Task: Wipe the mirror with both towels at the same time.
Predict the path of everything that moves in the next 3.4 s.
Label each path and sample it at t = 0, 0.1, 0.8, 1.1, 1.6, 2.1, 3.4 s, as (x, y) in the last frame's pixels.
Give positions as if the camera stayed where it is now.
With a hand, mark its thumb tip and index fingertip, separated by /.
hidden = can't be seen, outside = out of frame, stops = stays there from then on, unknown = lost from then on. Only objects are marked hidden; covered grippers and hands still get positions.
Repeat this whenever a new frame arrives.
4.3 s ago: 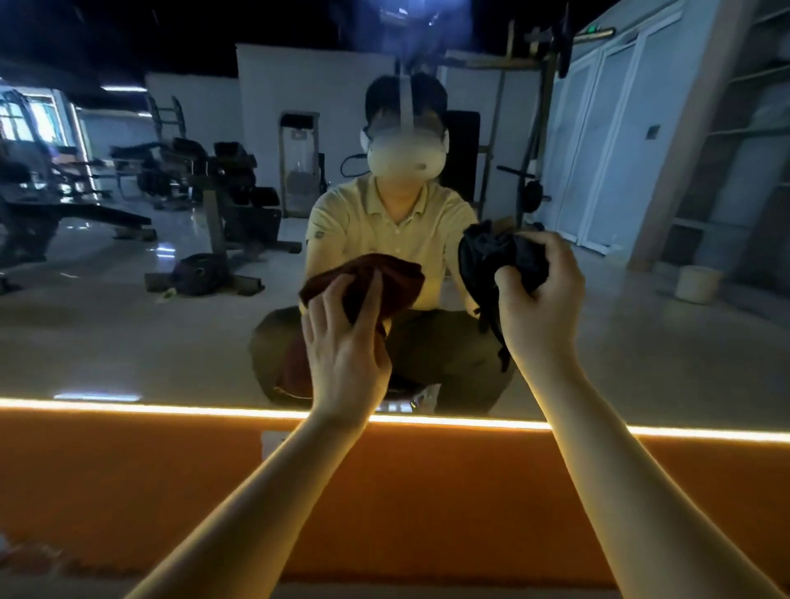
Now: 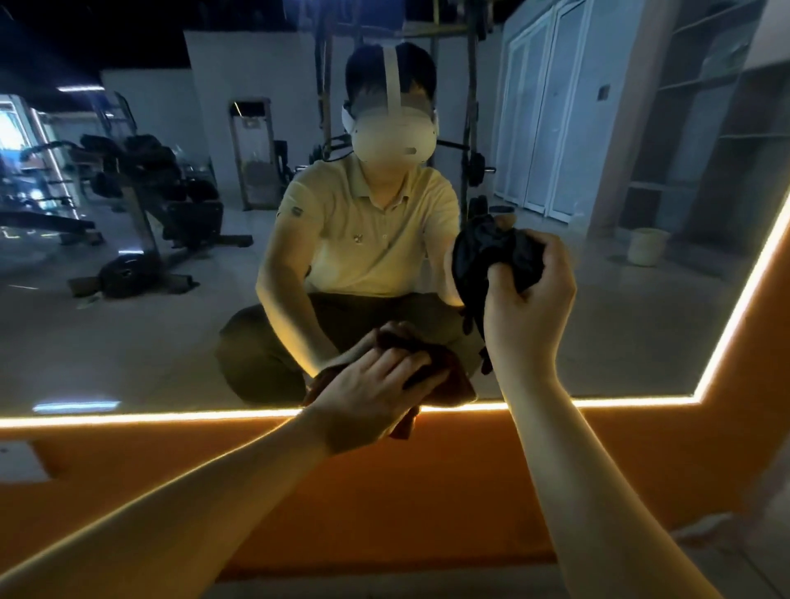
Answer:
dark red towel: (413, 380) (402, 378) (287, 353) (438, 432) (520, 459) (658, 368) (439, 349)
black towel: (494, 269) (469, 266) (395, 372) (423, 396) (468, 435) (443, 376) (313, 352)
right hand: (503, 263)/(512, 244) (475, 262)/(485, 242) (393, 335)/(383, 302) unknown

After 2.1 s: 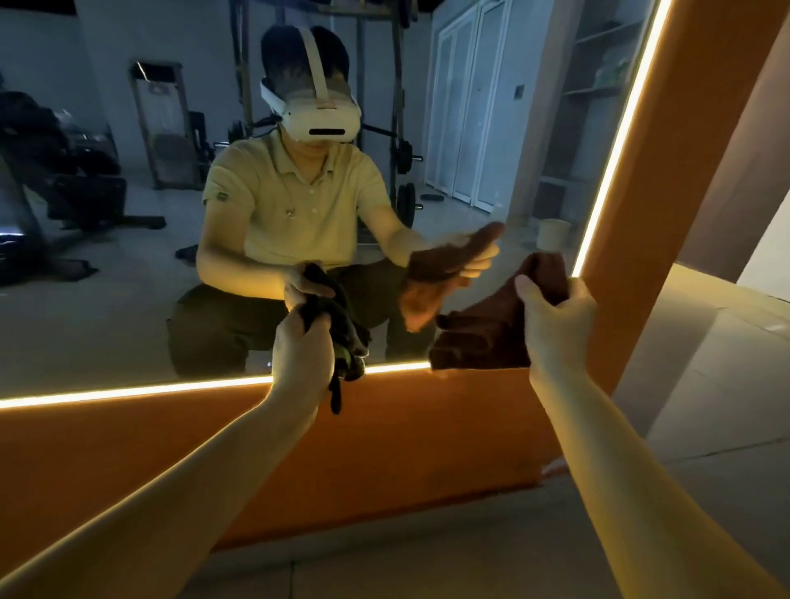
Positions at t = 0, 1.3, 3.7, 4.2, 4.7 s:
dark red towel: (506, 324) (336, 318) hidden (472, 271) (428, 240)
black towel: (336, 340) (204, 319) hidden (310, 289) (373, 164)
left hand: (320, 314)/(336, 311) (210, 277)/(208, 292) unknown
right hand: (521, 278)/(532, 278) (282, 323)/(286, 313) unknown

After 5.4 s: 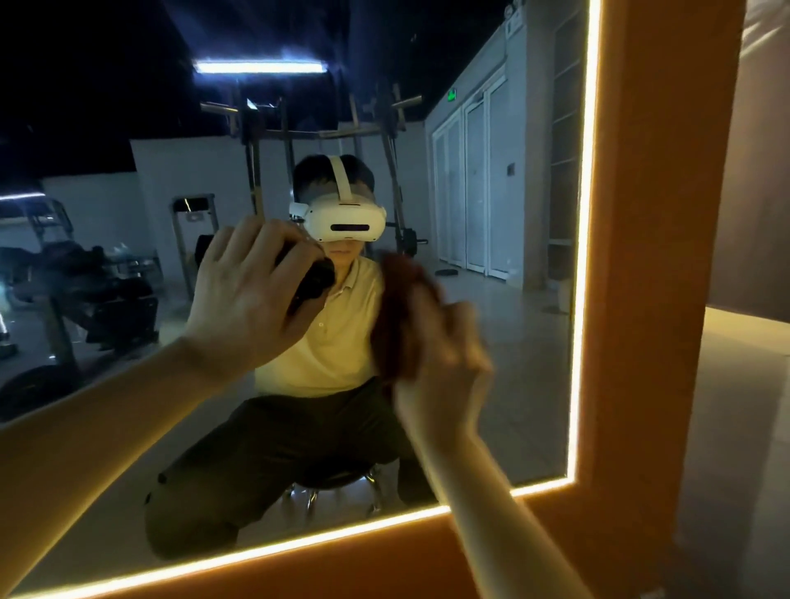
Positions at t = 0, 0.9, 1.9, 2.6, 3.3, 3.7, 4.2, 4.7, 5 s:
dark red towel: (402, 321) (435, 238) (319, 236) (434, 124) outside (444, 32) (386, 9) (303, 42) outside
black towel: (309, 277) (306, 149) (220, 41) (325, 80) (335, 55) outside outside outside outside
left hand: (322, 276)/(303, 251) (323, 141)/(300, 124) (243, 48)/outside (332, 92)/(321, 51) (352, 60)/(330, 20) outside outside outside outside
right hand: (406, 321)/(426, 293) (450, 205)/(465, 178) (299, 221)/(295, 172) (422, 135)/(428, 44) outside outside outside (292, 37)/outside outside

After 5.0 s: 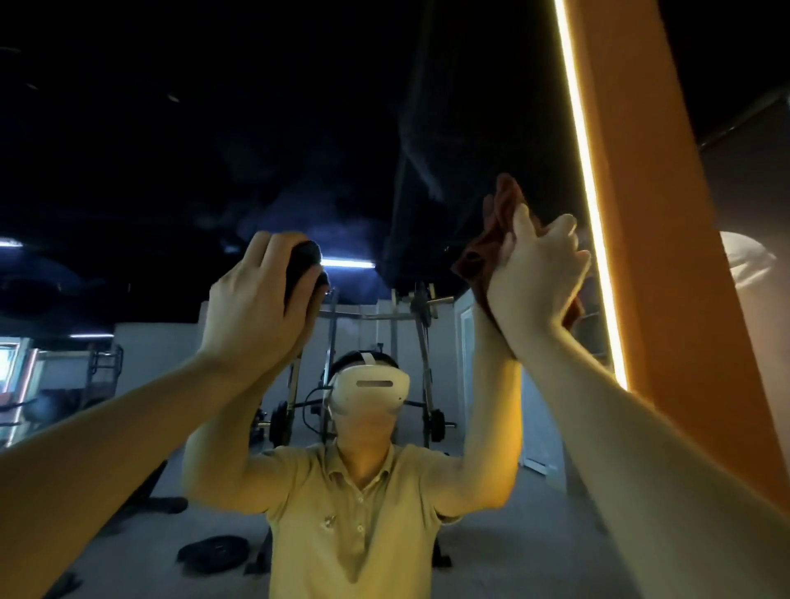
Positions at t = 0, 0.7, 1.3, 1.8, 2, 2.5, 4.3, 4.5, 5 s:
dark red towel: (500, 253) (326, 366) (389, 343) (392, 388) (438, 237) (442, 206) (439, 292) (535, 207) (514, 161)
black towel: (304, 269) (271, 256) (280, 278) (326, 287) (277, 298) (246, 272) (399, 270) (414, 270) (390, 112)
left hand: (312, 268)/(298, 244) (277, 242)/(268, 225) (289, 274)/(281, 255) (338, 283)/(328, 263) (292, 285)/(287, 273) (256, 262)/(252, 246) (401, 275)/(395, 249) (406, 276)/(403, 249) (390, 118)/(385, 90)
right hand: (510, 231)/(523, 202) (317, 361)/(314, 318) (365, 339)/(383, 331) (382, 380)/(371, 350) (442, 216)/(446, 180) (449, 200)/(458, 161) (455, 282)/(459, 240) (512, 193)/(514, 177) (519, 138)/(527, 111)

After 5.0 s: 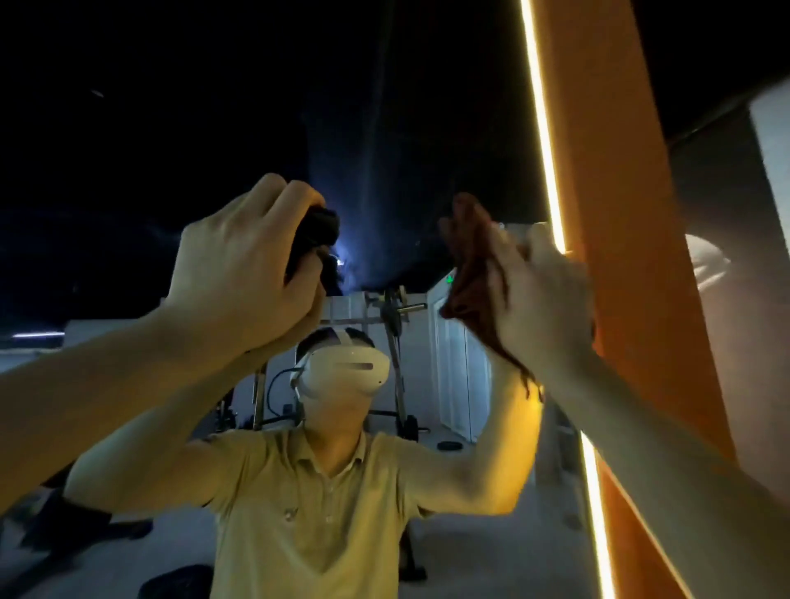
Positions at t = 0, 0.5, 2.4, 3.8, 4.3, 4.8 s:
dark red towel: (479, 282) (476, 221) (458, 153) outside outside (463, 12)
black towel: (314, 240) (290, 195) (286, 147) (247, 31) outside (370, 8)
left hand: (313, 252)/(307, 208) (296, 194)/(290, 170) (292, 146)/(274, 134) (257, 22)/(248, 32) outside (366, 14)/outside
right hand: (484, 259)/(494, 218) (490, 206)/(493, 174) (444, 136)/(453, 110) outside outside (462, 4)/outside

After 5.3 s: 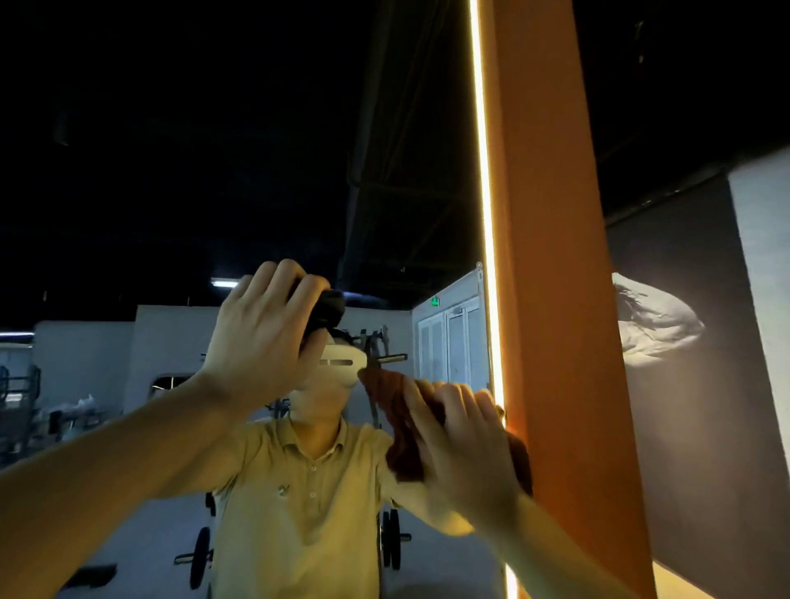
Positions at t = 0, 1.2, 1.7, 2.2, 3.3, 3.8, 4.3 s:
dark red towel: (417, 426) (350, 348) (286, 456) (247, 436) (267, 508) (419, 401) (448, 357)
black towel: (323, 312) (217, 277) (184, 271) (116, 344) (197, 371) (282, 417) (282, 477)
left hand: (315, 321)/(308, 289) (233, 272)/(233, 264) (196, 263)/(202, 255) (133, 333)/(132, 324) (210, 367)/(208, 360) (291, 426)/(281, 405) (285, 493)/(278, 457)
right hand: (398, 423)/(414, 379) (339, 349)/(326, 303) (250, 467)/(243, 420) (192, 431)/(193, 392) (248, 501)/(236, 456) (416, 385)/(423, 351) (448, 348)/(445, 313)

